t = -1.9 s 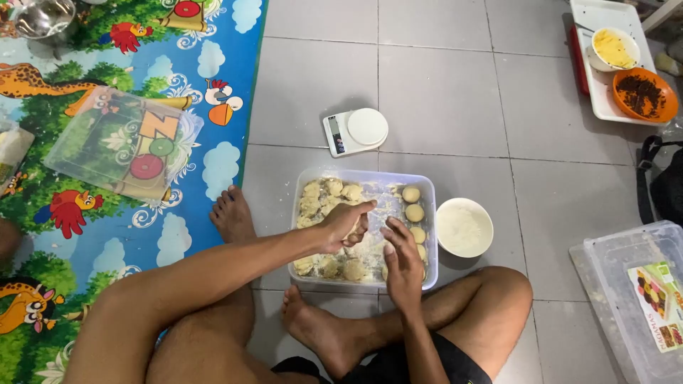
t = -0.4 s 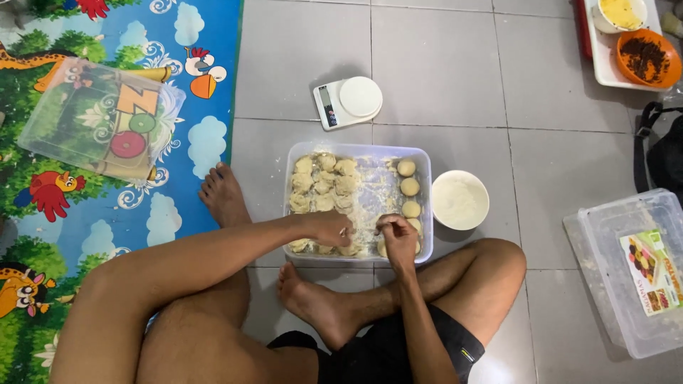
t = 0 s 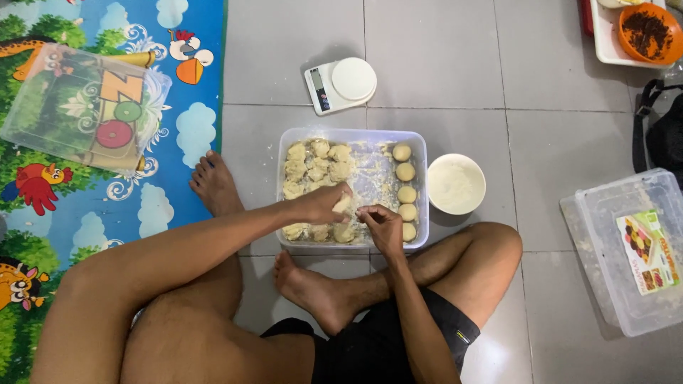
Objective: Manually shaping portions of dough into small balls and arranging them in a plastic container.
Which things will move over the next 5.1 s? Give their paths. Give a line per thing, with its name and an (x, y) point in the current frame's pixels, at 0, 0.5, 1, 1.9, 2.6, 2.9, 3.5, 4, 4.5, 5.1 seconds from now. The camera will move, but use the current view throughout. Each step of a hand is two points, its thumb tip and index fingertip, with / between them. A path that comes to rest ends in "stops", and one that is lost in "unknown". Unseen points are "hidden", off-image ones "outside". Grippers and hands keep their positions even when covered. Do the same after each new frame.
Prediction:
pale dough portion: (343, 204) (351, 208) (341, 198) (336, 214) (336, 216) (337, 209) (356, 221) (366, 217) (384, 227) (374, 221)
left hand: (348, 220)/(349, 197) (363, 219)/(344, 221) (338, 205)/(353, 184) (350, 221)/(321, 219) (339, 228)/(336, 217) (340, 219)/(343, 206) (365, 233)/(358, 219) (359, 229)/(375, 208) (358, 219)/(374, 199) (366, 232)/(374, 204)
right hand: (356, 213)/(358, 210) (365, 212)/(361, 213) (366, 206)/(362, 223) (360, 211)/(359, 214) (360, 212)/(359, 215) (360, 212)/(359, 215) (368, 205)/(351, 202) (375, 208)/(365, 207) (391, 200)/(389, 218) (374, 207)/(367, 204)

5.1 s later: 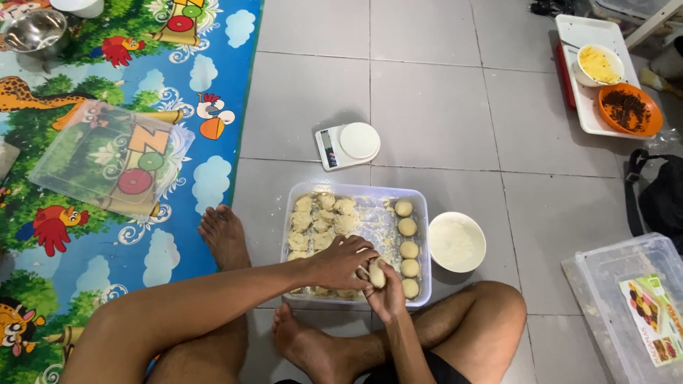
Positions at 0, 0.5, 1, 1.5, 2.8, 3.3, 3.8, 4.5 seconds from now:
pale dough portion: (377, 274) (367, 278) (371, 256) (371, 257) (381, 255) (387, 254) (386, 253) (392, 245)
left hand: (369, 286)/(377, 257) (371, 285)/(380, 251) (377, 270)/(369, 263) (369, 261)/(359, 257) (363, 261)/(347, 261) (382, 274)/(372, 241) (390, 249)/(355, 277) (391, 259)/(397, 230)
right hand: (377, 260)/(371, 257) (375, 255)/(373, 278) (377, 258)/(380, 273) (360, 258)/(363, 251) (359, 266)/(376, 254) (381, 250)/(389, 269) (368, 267)/(380, 234) (409, 238)/(396, 221)

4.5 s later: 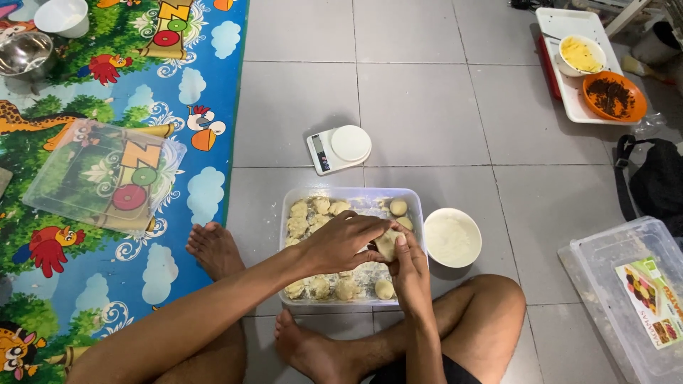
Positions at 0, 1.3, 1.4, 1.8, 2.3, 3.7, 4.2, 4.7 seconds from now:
pale dough portion: (388, 244) (386, 256) (384, 256) (384, 258) (380, 247) (367, 257) (367, 243) (369, 255)
left hand: (388, 258)/(392, 229) (386, 266)/(355, 269) (388, 266)/(354, 271) (382, 273)/(368, 256) (371, 251)/(364, 256) (382, 265)/(360, 270) (375, 263)/(370, 245) (375, 267)/(376, 246)
right hand: (405, 236)/(391, 220) (392, 262)/(376, 277) (393, 265)/(380, 277) (378, 256)/(377, 259) (373, 250)/(386, 272) unknown

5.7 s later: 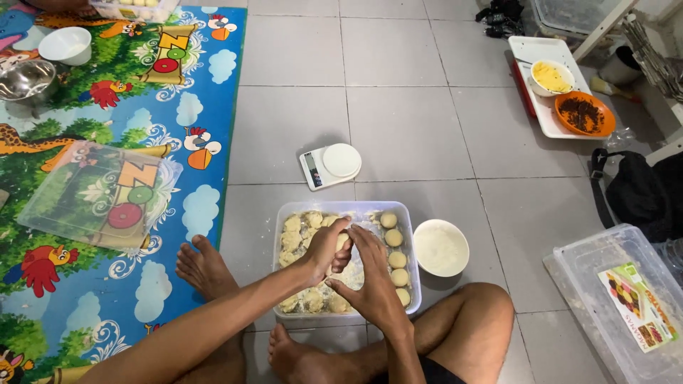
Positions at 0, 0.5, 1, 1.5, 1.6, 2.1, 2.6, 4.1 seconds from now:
pale dough portion: (341, 241) (362, 249) (376, 254) (371, 251) (370, 250) (379, 257) (373, 257) (378, 259)
left hand: (350, 219)/(343, 248) (366, 245)/(369, 229) (374, 243)/(380, 261) (374, 248)/(363, 255) (374, 247)/(364, 254) (371, 243)/(376, 261) (375, 253)/(362, 262) (371, 248)/(381, 255)
right hand: (330, 283)/(349, 229) (345, 266)/(364, 226) (372, 257)/(371, 243) (351, 264)/(372, 226) (351, 264)/(371, 226) (363, 258)/(373, 238) (362, 270)/(370, 232) (366, 263)/(375, 244)

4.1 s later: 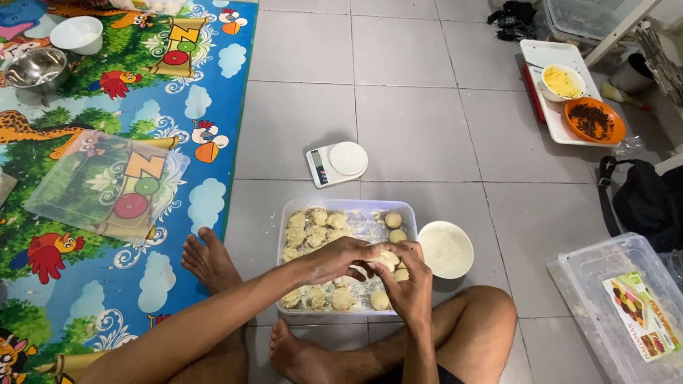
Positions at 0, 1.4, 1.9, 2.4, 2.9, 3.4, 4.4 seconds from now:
pale dough portion: (385, 260) (372, 267) (374, 261) (371, 251) (376, 257) (369, 260) (381, 264)
left hand: (380, 250)/(388, 257) (376, 269)/(352, 275) (368, 300)/(349, 265) (370, 276)/(352, 260) (365, 265)/(351, 265) (372, 282)/(349, 256) (373, 274)/(375, 249)
right hand: (373, 264)/(382, 246) (364, 291)/(368, 245) (368, 265)/(375, 272) (363, 261)/(365, 242) (371, 254)/(370, 270) (364, 258)/(357, 258) (386, 260)/(371, 277)

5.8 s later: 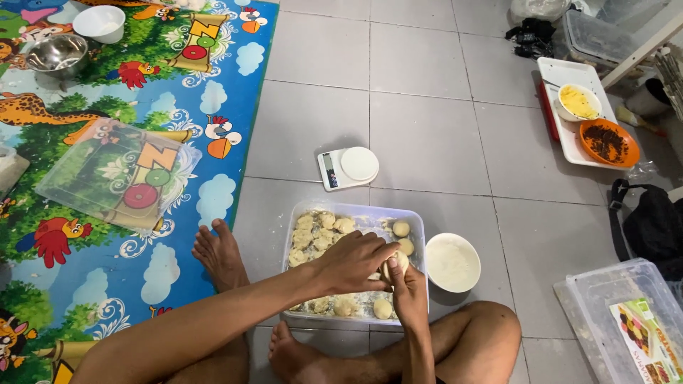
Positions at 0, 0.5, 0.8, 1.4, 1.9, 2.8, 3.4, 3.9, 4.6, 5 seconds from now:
left hand: (391, 286)/(397, 247) (392, 273)/(375, 268) (392, 288)/(400, 241) (390, 271)/(396, 250) (392, 296)/(412, 239) (392, 268)/(403, 227) (396, 297)/(403, 256) (396, 258)/(364, 263) (396, 267)/(380, 259) (393, 262)/(364, 271)
right hand: (393, 261)/(389, 280) (405, 274)/(390, 245) (393, 267)/(380, 256) (400, 266)/(376, 272) (400, 268)/(396, 283) (410, 261)/(396, 250) (396, 264)/(390, 263) (381, 276)/(385, 258) (405, 269)/(391, 281) (388, 278)/(394, 259)

